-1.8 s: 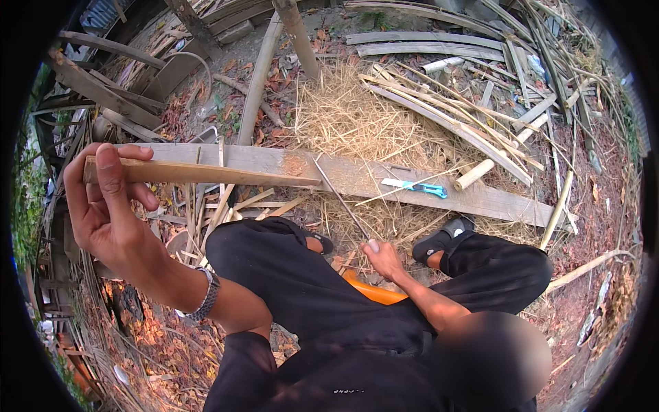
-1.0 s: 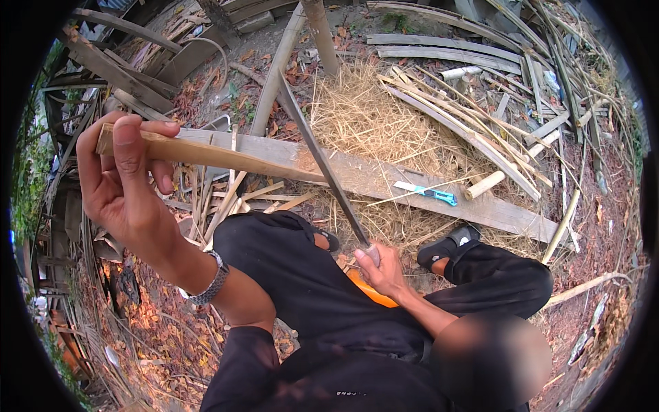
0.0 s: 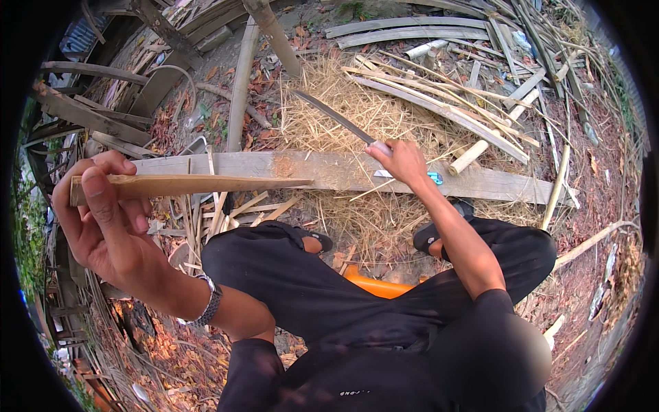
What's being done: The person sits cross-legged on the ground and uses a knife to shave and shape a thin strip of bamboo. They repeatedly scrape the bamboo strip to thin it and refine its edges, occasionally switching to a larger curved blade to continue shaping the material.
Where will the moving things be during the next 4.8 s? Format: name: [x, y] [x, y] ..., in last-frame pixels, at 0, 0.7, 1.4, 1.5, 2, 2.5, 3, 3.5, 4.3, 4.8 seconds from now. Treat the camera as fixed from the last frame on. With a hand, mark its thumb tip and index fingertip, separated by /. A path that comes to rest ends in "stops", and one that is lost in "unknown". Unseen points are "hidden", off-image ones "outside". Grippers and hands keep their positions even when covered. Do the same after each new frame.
tapered bamboo strip: [196, 184] [202, 185] [169, 191] [171, 187] [160, 194] [182, 212] [191, 206] [190, 203] [163, 222] [170, 218]
large wooden-handled knife: [352, 128] [406, 142] [414, 147] stops
blue utility knife: [432, 177] [432, 177] [395, 193] [377, 202] [364, 73] [300, 199] [322, 195] [319, 187] [274, 226] [280, 205]
left hand: [87, 180]/[98, 162] [89, 187]/[99, 163] [94, 171]/[102, 162] [95, 164]/[103, 153] [83, 184]/[93, 164] [88, 226]/[98, 205] [75, 236]/[79, 206] [75, 234]/[78, 202] [93, 227]/[101, 206] [76, 238]/[115, 181]
right hand: [369, 151]/[387, 154] [430, 162]/[429, 152] [407, 197]/[414, 190] [391, 192]/[401, 187] [397, 72]/[403, 76] [316, 208]/[325, 208] [330, 208]/[338, 209] [325, 197]/[333, 196] [272, 263]/[275, 242] [287, 237]/[302, 229]

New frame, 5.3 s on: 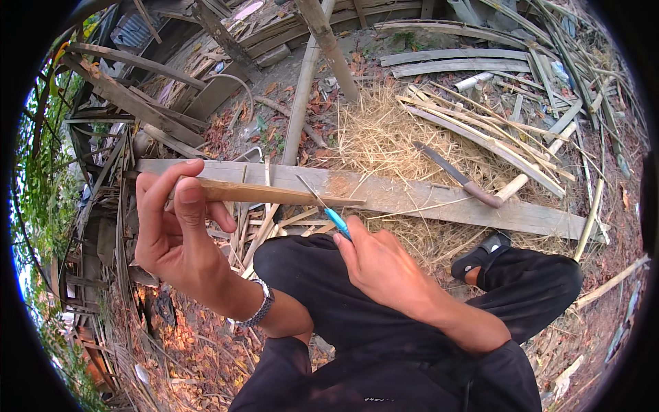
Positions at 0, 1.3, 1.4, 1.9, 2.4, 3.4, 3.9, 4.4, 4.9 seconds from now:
tapered bamboo strip: [270, 195] [303, 197] [309, 191] [307, 183] [309, 186] [323, 193] [304, 188] [295, 202] [296, 197]
blue utility knife: [333, 215] [401, 230] [396, 214] [350, 214] [315, 209] [341, 198] [345, 215] [356, 215] [401, 216]
left hand: [186, 172]/[191, 156] [228, 143]/[227, 126] [232, 137]/[229, 124] [223, 143]/[225, 127] [228, 146]/[227, 127] [255, 146]/[249, 132] [243, 154]/[238, 141] [240, 157]/[236, 144] [204, 165]/[208, 152]
right hand: [338, 235]/[350, 229] [397, 232]/[403, 233] [397, 224]/[404, 230] [354, 233]/[369, 232] [323, 241]/[348, 237] [358, 227]/[371, 227] [350, 234]/[365, 235] [357, 228]/[369, 227] [399, 230]/[405, 233]

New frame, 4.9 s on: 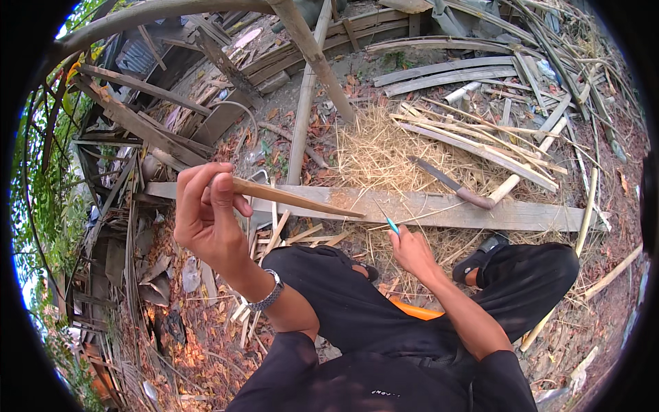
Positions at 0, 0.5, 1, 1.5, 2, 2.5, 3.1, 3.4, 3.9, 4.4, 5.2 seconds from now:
tapered bamboo strip: [288, 199] [288, 200] [292, 199] [293, 199] [298, 202] [290, 208] [288, 204] [282, 199] [283, 206] [281, 206] [295, 214]
blue utility knife: [391, 224] [340, 226] [357, 215] [338, 219] [365, 228] [408, 252] [367, 225] [352, 215] [377, 234] [350, 227] [363, 245]
left hand: [218, 175]/[221, 166] [198, 180]/[206, 170] [201, 176]/[207, 165] [200, 179]/[204, 168] [201, 185]/[208, 171] [188, 188]/[195, 174] [180, 192]/[189, 177] [176, 184]/[184, 175] [179, 186]/[187, 174] [178, 197]/[187, 182] [205, 235]/[198, 219]
right hand: [390, 236]/[397, 239] [344, 238]/[354, 238] [360, 227]/[367, 234] [351, 229]/[360, 233] [361, 238]/[368, 240] [406, 252]/[411, 255] [364, 231]/[370, 236] [352, 227]/[359, 231] [371, 237]/[377, 241] [358, 232]/[364, 238] [355, 251]/[362, 256]

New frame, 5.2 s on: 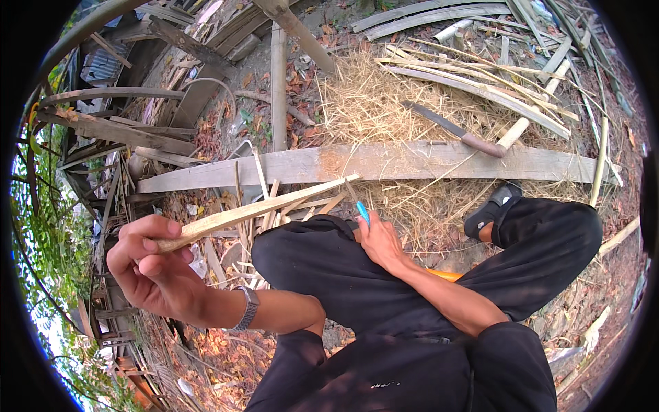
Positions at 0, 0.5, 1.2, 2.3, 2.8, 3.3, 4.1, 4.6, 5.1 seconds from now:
tapered bamboo strip: [255, 209] [249, 223] [255, 224] [258, 213] [272, 212] [265, 213] [233, 219] [236, 214] [240, 214]
blue utility knife: [362, 210] [305, 238] [292, 253] [313, 229] [310, 232] [368, 211] [338, 200] [347, 190] [336, 197]
left hand: [144, 274]/[146, 243] [175, 294]/[164, 256] [183, 266]/[167, 240] [177, 274]/[162, 240] [170, 274]/[161, 236] [181, 262]/[169, 233] [158, 239]/[155, 223] [153, 242]/[152, 227] [149, 234]/[151, 220]
right hand: [354, 219]/[363, 223] [314, 253]/[329, 249] [302, 271]/[322, 264] [311, 255]/[328, 260] [323, 243]/[341, 250] [362, 217]/[370, 229] [341, 208]/[354, 218] [353, 201]/[363, 218] [345, 201]/[358, 218]

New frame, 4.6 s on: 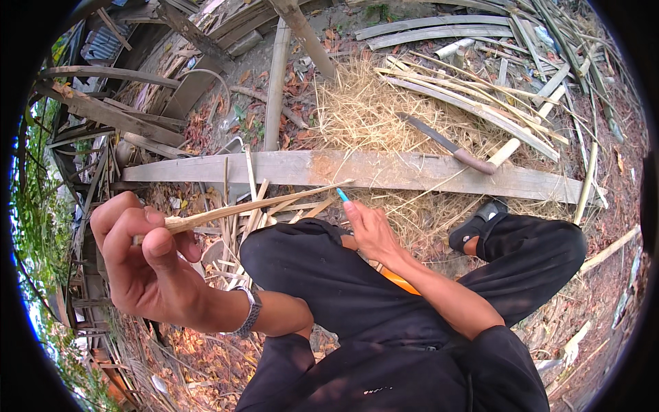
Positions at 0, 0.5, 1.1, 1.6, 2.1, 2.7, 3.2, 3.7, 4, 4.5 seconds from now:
tapered bamboo strip: [247, 206] [250, 207] [247, 206] [261, 203] [259, 207] [259, 206] [267, 198] [253, 207] stops
blue utility knife: [342, 195] [330, 200] [337, 199] [346, 193] [335, 197] [337, 197] [380, 217] [339, 195] [348, 194] [377, 214]
left hand: [152, 230]/[148, 213] [147, 219]/[148, 205] [134, 229]/[138, 215] [139, 231]/[142, 213] [126, 253]/[131, 222] [122, 251]/[126, 216] [127, 238]/[134, 208] [116, 251]/[119, 217] [116, 266]/[116, 222] [111, 262]/[114, 221]
right hand: [348, 205]/[354, 223] [339, 205]/[350, 223] [347, 206]/[357, 225] [352, 197]/[364, 215] [344, 200]/[351, 219] [350, 202]/[356, 219] [377, 213]/[386, 227] [347, 199]/[357, 223] [355, 199]/[363, 220] [374, 209]/[386, 229]

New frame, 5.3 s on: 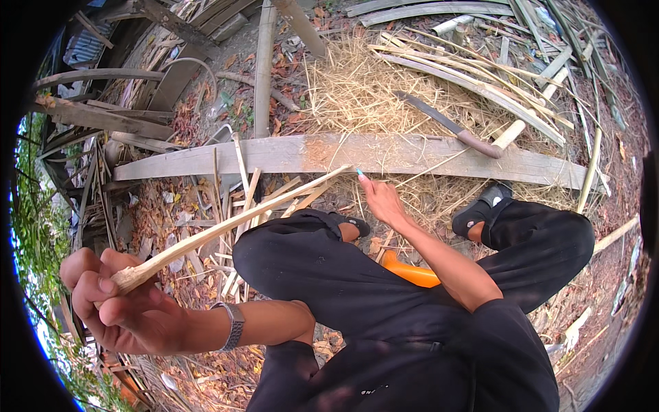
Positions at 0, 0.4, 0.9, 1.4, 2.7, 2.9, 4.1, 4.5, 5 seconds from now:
tapered bamboo strip: [227, 225] [214, 264] [228, 281] [228, 259] [242, 249] [215, 267] [211, 234] [211, 224] [219, 217]
blue utility knife: [359, 173] [265, 293] [370, 219] [342, 212] [349, 199] [337, 228] [298, 204] [345, 186] [357, 182]
left hand: [106, 318]/[104, 269] [183, 320]/[147, 302] [194, 308]/[148, 282] [172, 301]/[142, 279] [164, 365]/[152, 338] [180, 373]/[160, 343] [111, 254]/[114, 247] [101, 251]/[107, 242] [92, 258]/[95, 236]
right hand: [362, 177]/[370, 197] [277, 329]/[310, 313] [363, 220]/[378, 236] [344, 224]/[356, 239] [351, 205]/[359, 220] [328, 250]/[339, 252] [314, 212]/[334, 233] [352, 197]/[366, 220] [360, 187]/[368, 206]

